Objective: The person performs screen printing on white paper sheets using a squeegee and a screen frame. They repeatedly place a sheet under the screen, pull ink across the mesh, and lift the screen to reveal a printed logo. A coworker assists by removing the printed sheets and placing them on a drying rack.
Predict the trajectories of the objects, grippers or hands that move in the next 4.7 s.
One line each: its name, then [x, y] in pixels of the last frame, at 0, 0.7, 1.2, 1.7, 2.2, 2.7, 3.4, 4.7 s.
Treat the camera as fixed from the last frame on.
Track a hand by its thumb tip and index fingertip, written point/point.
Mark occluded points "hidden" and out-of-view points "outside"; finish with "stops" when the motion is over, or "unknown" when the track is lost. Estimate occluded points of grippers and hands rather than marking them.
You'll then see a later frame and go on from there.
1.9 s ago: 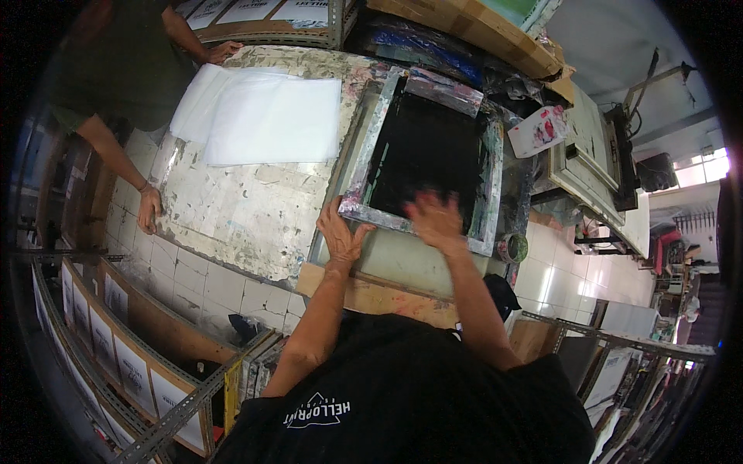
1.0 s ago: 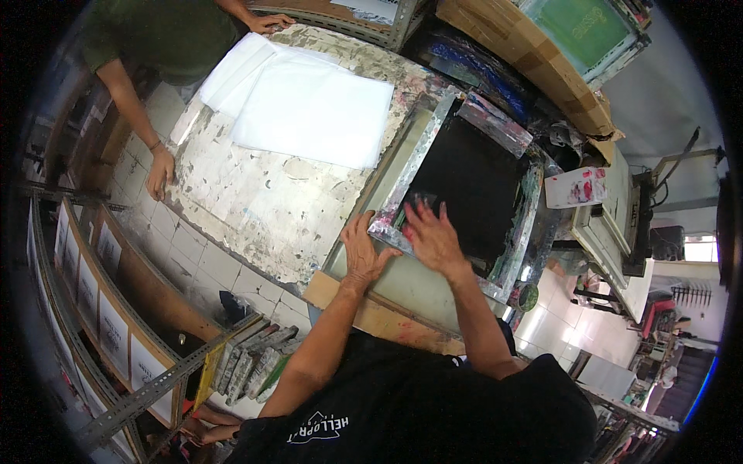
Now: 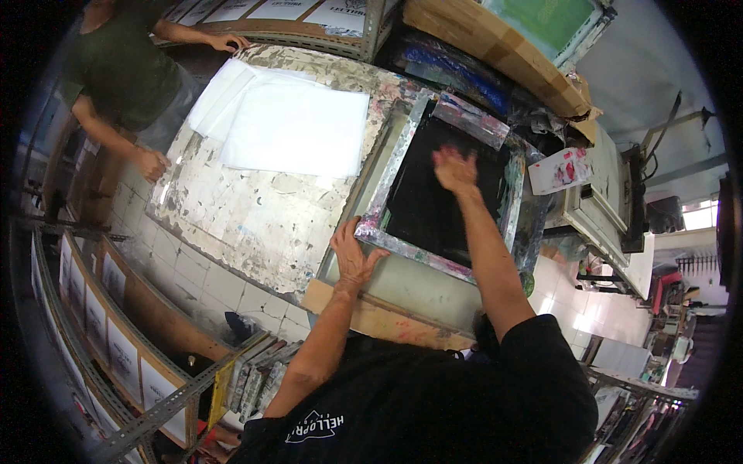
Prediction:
small ink-covered scraper: [450, 151] [497, 178] [414, 222] [434, 152] [477, 203] [478, 166] [484, 165] [482, 162]
right hand: [436, 157]/[442, 149] [481, 182]/[495, 178] [405, 244]/[405, 228] [420, 162]/[428, 153] [456, 215]/[467, 201] [476, 182]/[474, 169] [485, 170]/[486, 157] [478, 171]/[474, 159]

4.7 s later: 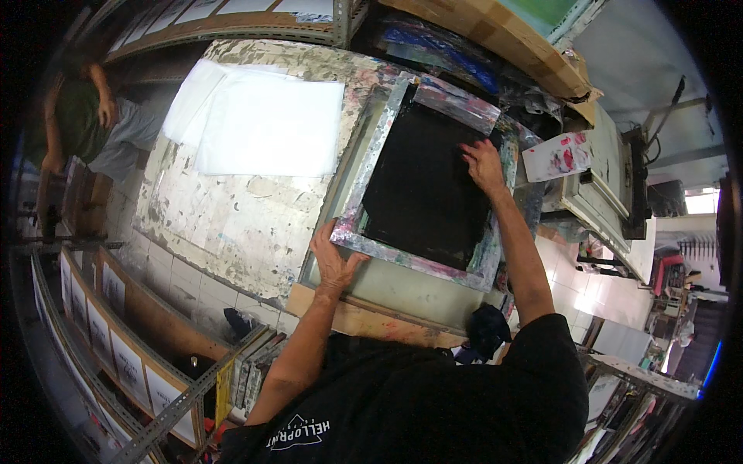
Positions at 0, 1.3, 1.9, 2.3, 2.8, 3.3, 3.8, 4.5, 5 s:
paint-stained squeegee: [456, 106] [456, 106] [456, 106] [456, 106] [456, 106] [456, 106] [456, 106] [441, 178] [448, 138]
dark navy rag: [486, 328] [486, 328] [486, 328] [486, 328] [486, 328] [473, 317] stops
small ink-covered scraper: [471, 147] [494, 141] [482, 163] [500, 200] [515, 275] hidden hidden hidden hidden
left hand: [371, 255]/[332, 221] [377, 255]/[337, 218] [371, 253]/[330, 221] [351, 244]/[320, 217] [348, 237]/[313, 214] [347, 239]/[317, 219] [365, 257]/[325, 226] [370, 257]/[332, 223] [372, 257]/[334, 222]
right hand: [467, 157]/[462, 144] [489, 154]/[491, 143] [474, 176]/[474, 158] [496, 208]/[502, 193] [506, 287]/[521, 271] [478, 319]/[488, 310] [480, 161]/[500, 135] [435, 193]/[447, 150] [437, 149]/[449, 109]

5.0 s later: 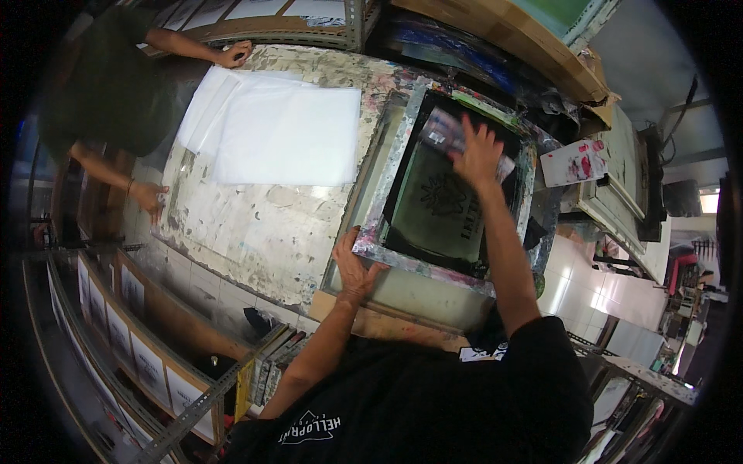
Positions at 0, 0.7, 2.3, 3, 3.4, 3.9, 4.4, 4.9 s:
paint-stained screen frame: [447, 188] [447, 188] [489, 156] [469, 182] [462, 182] stops
paint-stained squeegee: [467, 145] [456, 203] [480, 103] stops
dark navy rag: [488, 331] [488, 331] [466, 285] hidden hidden hidden hidden hidden
left hand: [392, 264]/[354, 229] [390, 262]/[354, 230] [417, 191]/[369, 141] [398, 248]/[355, 190] [395, 257]/[350, 204] stops
right hand: [455, 154]/[466, 115] [451, 222]/[453, 175] [461, 297]/[469, 284] [514, 213]/[512, 192] [502, 247]/[497, 229] [479, 209]/[472, 192] [515, 240]/[509, 224] [483, 207]/[476, 190]

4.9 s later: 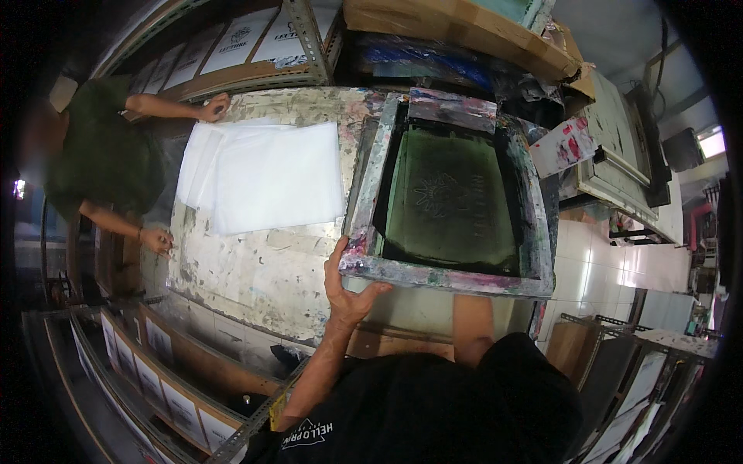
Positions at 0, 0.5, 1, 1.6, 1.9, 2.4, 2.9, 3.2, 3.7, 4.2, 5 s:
paint-stained screen frame: [448, 195] [456, 196] [456, 208] [460, 203] [454, 219] [474, 180] [476, 136] [484, 132] [482, 144] [482, 155] [465, 176]
dark navy rag: hidden [557, 314] [504, 326] [505, 321] [507, 342] stops
red-printed test sheet: hidden hidden hidden hidden hidden [303, 307] [303, 307] [306, 283] [303, 293] [245, 362] [427, 258]
left hand: [389, 283]/[344, 241] [395, 263]/[346, 218] [395, 252]/[344, 208] [380, 241]/[347, 217] [385, 237]/[346, 213] [378, 342]/[332, 331] [338, 318]/[329, 319] [335, 276]/[311, 287] [324, 286]/[316, 291] [295, 360]/[282, 353] [448, 304]/[454, 273]
right hand: [477, 215]/[468, 198] [583, 311]/[585, 303] [503, 328]/[517, 316] [513, 314]/[524, 304] [519, 326]/[537, 309] [523, 239]/[564, 217] [546, 210]/[605, 187] [555, 212]/[613, 199] [545, 231]/[599, 218] [543, 223]/[588, 207] [522, 240]/[564, 208]

